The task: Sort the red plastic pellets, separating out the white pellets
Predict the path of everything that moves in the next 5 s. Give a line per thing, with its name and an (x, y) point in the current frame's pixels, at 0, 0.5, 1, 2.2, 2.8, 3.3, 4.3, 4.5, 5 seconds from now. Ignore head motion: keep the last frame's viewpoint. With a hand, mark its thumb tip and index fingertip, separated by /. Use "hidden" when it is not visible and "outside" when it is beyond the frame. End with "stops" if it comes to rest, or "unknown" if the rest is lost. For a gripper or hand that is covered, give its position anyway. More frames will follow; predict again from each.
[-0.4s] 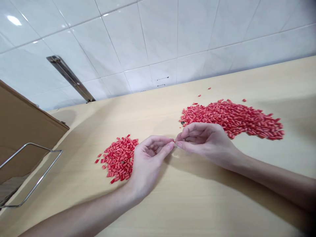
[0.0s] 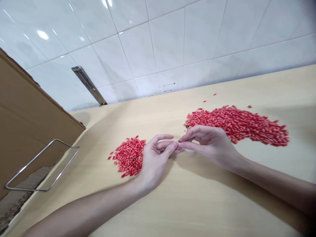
left hand: (179, 142)/(173, 137) (153, 137)/(152, 132) (142, 145)/(149, 148) (177, 140)/(175, 135) (178, 143)/(178, 139) (180, 145)/(180, 142) stops
right hand: (182, 147)/(183, 142) (196, 124)/(199, 121) (185, 151)/(178, 150) (186, 140)/(185, 137) (185, 144)/(184, 141) (184, 145)/(184, 142) (185, 142)/(189, 138) (185, 143)/(190, 140) (185, 144)/(190, 142)

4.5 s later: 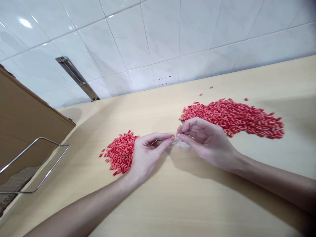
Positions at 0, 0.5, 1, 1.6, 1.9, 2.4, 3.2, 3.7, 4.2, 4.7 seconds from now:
right hand: (179, 137)/(184, 134) (179, 138)/(184, 136) (179, 139)/(185, 136) (179, 139)/(187, 139) (179, 138)/(184, 136) (181, 136)/(174, 139) (183, 138)/(174, 140) (183, 140)/(173, 141) (181, 137)/(176, 140) (180, 136)/(176, 135)

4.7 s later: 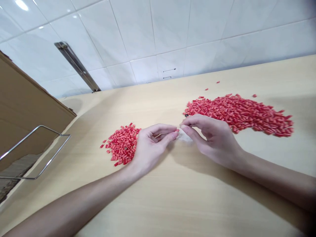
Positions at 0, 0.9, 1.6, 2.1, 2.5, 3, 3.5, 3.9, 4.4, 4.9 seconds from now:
left hand: (181, 134)/(177, 129) (137, 117)/(140, 115) (133, 133)/(137, 137) (139, 148)/(144, 145) (139, 164)/(145, 155) (146, 164)/(149, 145) (151, 160)/(151, 143) (155, 164)/(153, 151) (157, 146)/(159, 145) (150, 139)/(155, 138)
right hand: (184, 130)/(180, 128) (187, 126)/(183, 119) (180, 141)/(172, 143) (185, 138)/(174, 141) (187, 137)/(174, 142) (186, 137)/(175, 141) (187, 137)/(176, 141) (186, 137)/(176, 140) (185, 136)/(175, 140) (186, 132)/(180, 131)

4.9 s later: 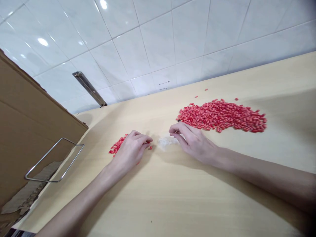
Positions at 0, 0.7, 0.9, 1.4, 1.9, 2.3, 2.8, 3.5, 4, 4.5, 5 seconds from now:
left hand: (149, 143)/(153, 142) (170, 139)/(172, 139) (163, 138)/(165, 137) (170, 133)/(168, 129) (165, 130)/(165, 127) (167, 132)/(167, 130) (168, 132)/(167, 130) (170, 135)/(169, 131) (170, 135)/(169, 131) (169, 133)/(165, 127) (177, 147)/(182, 143)
right hand: (176, 134)/(171, 134) (176, 132)/(171, 135) (175, 131)/(171, 135) (175, 129)/(169, 130) (173, 132)/(172, 127) (172, 134)/(173, 131) (172, 132)/(170, 131) (173, 133)/(171, 135) (172, 133)/(171, 135) (174, 127)/(173, 126) (175, 134)/(172, 127)

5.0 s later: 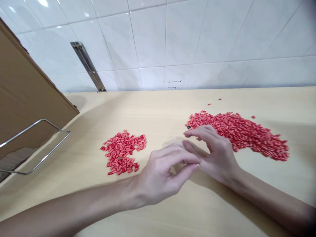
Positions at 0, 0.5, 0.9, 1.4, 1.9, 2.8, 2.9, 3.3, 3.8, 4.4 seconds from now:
small red plastic pellet: hidden hidden hidden hidden hidden (171, 140) (172, 140) (173, 144) (176, 143) (180, 146)
left hand: (196, 164)/(203, 161) (145, 133)/(145, 133) (143, 140)/(144, 142) (139, 139)/(143, 140) (179, 143)/(183, 140) (177, 143)/(175, 140) (177, 143)/(174, 140) (180, 147)/(175, 142) (180, 147)/(177, 143) (183, 150)/(187, 148)
right hand: (187, 143)/(186, 136) (181, 150)/(174, 150) (180, 152)/(171, 152) (183, 153)/(175, 153) (183, 147)/(177, 149) (183, 147)/(183, 145) (183, 147)/(183, 145) (185, 144)/(185, 144) (185, 144)/(186, 140) (184, 147)/(184, 140)

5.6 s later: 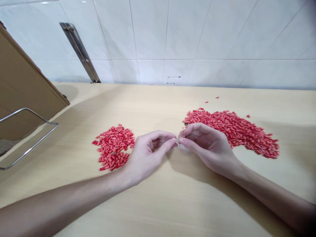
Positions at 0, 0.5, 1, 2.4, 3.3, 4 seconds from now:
left hand: (177, 142)/(179, 141) (178, 144)/(178, 140) (177, 146)/(179, 141) (180, 147)/(179, 141) (184, 174)/(186, 178) (137, 142)/(141, 145)
right hand: (183, 141)/(184, 137) (180, 146)/(183, 140) (180, 147)/(184, 140) (181, 144)/(194, 144) (179, 148)/(170, 144) (181, 145)/(180, 149)

